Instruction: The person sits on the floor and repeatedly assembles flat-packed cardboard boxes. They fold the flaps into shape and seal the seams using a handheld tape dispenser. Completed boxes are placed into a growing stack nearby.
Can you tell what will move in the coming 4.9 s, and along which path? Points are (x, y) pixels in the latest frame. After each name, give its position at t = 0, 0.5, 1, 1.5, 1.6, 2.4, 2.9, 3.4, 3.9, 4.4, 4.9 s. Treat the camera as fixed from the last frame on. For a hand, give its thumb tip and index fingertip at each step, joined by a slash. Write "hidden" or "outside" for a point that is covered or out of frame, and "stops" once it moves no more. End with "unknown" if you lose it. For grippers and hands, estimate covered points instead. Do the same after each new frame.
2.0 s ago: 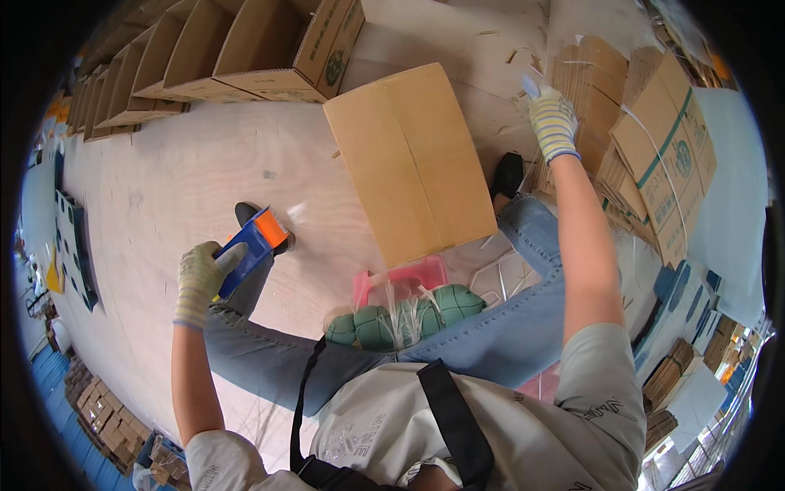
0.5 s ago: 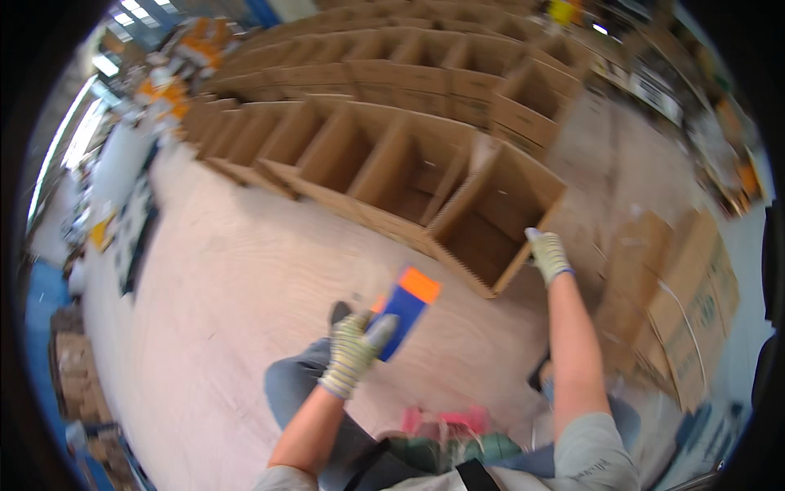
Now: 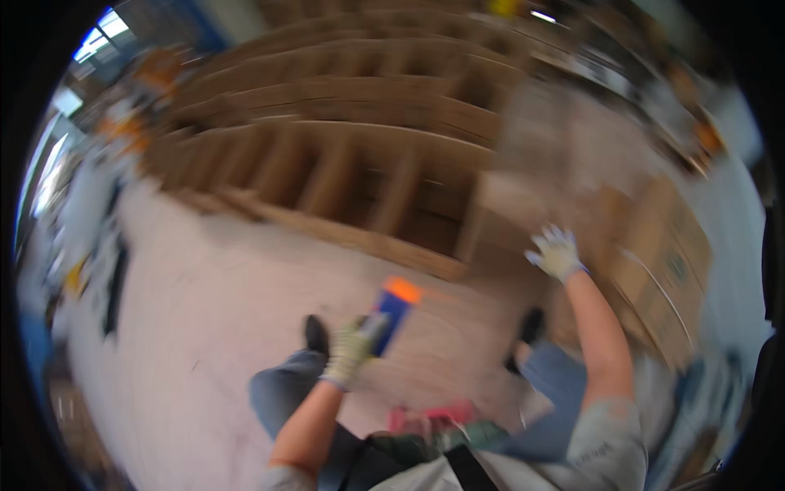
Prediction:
blue and orange tape dispenser: (391, 314) (409, 343) (425, 377) (457, 393) (455, 385) (436, 374) (448, 354) (511, 346) (466, 346) (424, 345) (417, 324)
brown cardboard box with green print: (662, 270) (662, 270) (676, 274) (673, 273) (677, 278) (679, 280) (671, 271) (690, 281) (565, 276) (505, 323) (498, 289)
stack of flattened cardboard boxes: (628, 273) (628, 273) (628, 273) (628, 273) (628, 273) (628, 273) (628, 273) (628, 273) (628, 273) (628, 273) (642, 296)
left hand: (382, 318)/(380, 321) (399, 338)/(396, 349) (418, 381)/(406, 387) (448, 391)/(437, 405) (445, 382)/(436, 396) (424, 370)/(418, 381) (437, 349)/(433, 358) (515, 336)/(516, 329) (453, 400)/(447, 357) (454, 384)/(447, 368) (440, 362)/(432, 341)
right hand: (529, 255)/(535, 237) (622, 291)/(648, 289) (628, 319)/(652, 295) (614, 282)/(639, 266) (618, 283)/(641, 270) (641, 320)/(659, 311) (661, 352)/(668, 359) (675, 391)/(678, 378) (447, 425)/(460, 399) (634, 281)/(634, 278) (573, 205)/(580, 198)

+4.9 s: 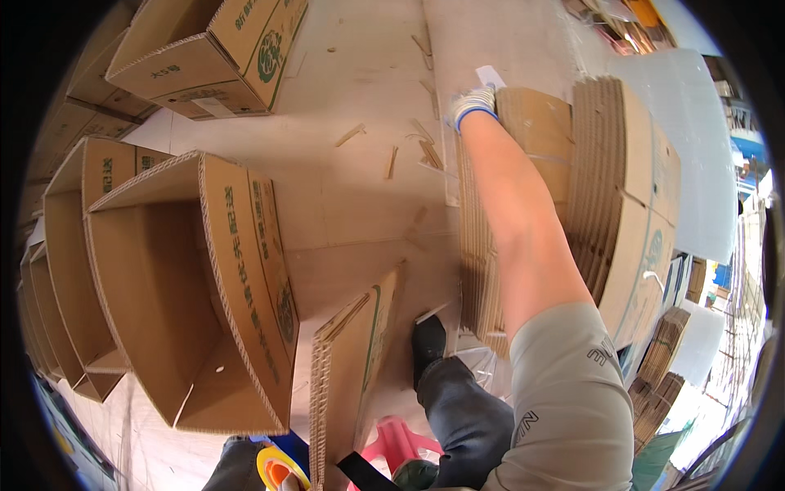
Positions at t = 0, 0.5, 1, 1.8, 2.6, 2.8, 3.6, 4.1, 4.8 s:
blue and orange tape dispenser: (282, 462) (266, 456) (270, 455) hidden hidden hidden hidden hidden hidden
brown cardboard box with green print: (353, 368) (350, 360) (351, 358) (313, 368) (256, 326) (262, 310) (280, 304) (301, 303) (288, 331)
stack of flattened cardboard boxes: (577, 215) (574, 218) (584, 257) (557, 288) (537, 269) (555, 252) (591, 266) (602, 288) (576, 314)
left hand: outside/(309, 475) (323, 472)/(304, 448) (328, 475)/(299, 448) (305, 475)/(298, 465) (225, 447)/(220, 441) (232, 429)/(226, 422) (242, 428)/(235, 416) (246, 424)/(242, 405) (260, 436)/(250, 418)
right hand: (449, 113)/(459, 96) (449, 139)/(465, 129) (464, 174)/(487, 168) (478, 346)/(474, 344) (449, 344)/(450, 341) (446, 336)/(448, 331) (470, 322)/(476, 311) (491, 340)/(495, 329) (478, 382)/(477, 376)

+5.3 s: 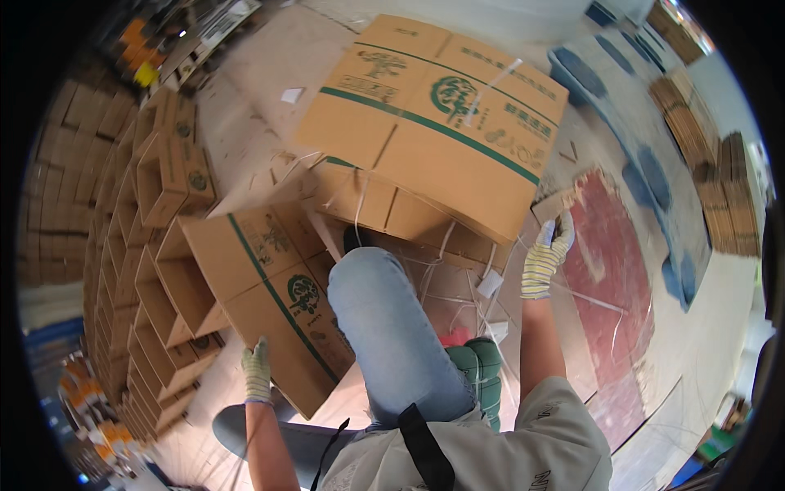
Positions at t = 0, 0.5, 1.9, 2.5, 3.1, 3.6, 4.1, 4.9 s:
blue and orange tape dispenser: hidden (250, 352) (294, 421) (208, 411) (268, 392) (271, 397) (292, 447) (280, 406)
brown cardboard box with green print: (276, 301) (282, 294) (306, 352) (317, 344) (320, 362) (323, 359) (316, 362) (315, 351)
left hand: (261, 338)/(260, 336) (289, 350)/(277, 350) (312, 391)/(314, 395) (251, 383)/(224, 383) (304, 396)/(297, 383) (300, 402)/(298, 390) (303, 420)/(295, 424) (309, 424)/(294, 420)
right hand: (550, 219)/(562, 212) (238, 274)/(270, 225) (314, 351)/(317, 322) (332, 384)/(331, 347) (315, 378)/(310, 364) (295, 301)/(306, 286) (294, 298)/(305, 286) (296, 298)/(300, 281)

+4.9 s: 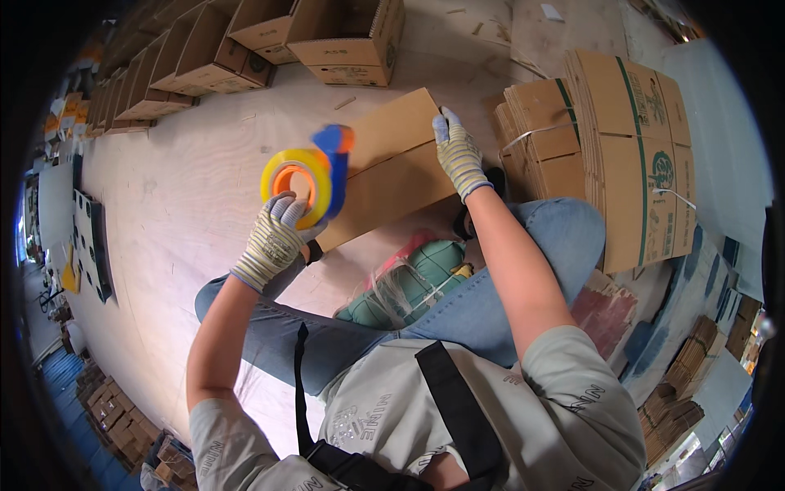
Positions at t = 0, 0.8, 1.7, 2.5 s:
blue and orange tape dispenser: (307, 179) (322, 185) (332, 193) (293, 201)
left hand: (314, 224)/(307, 205) (294, 162)/(295, 192) (313, 174)/(308, 184) (245, 194)/(266, 179)
right hand: (438, 117)/(445, 110) (438, 113)/(442, 110) (371, 124)/(375, 145) (430, 119)/(437, 109)

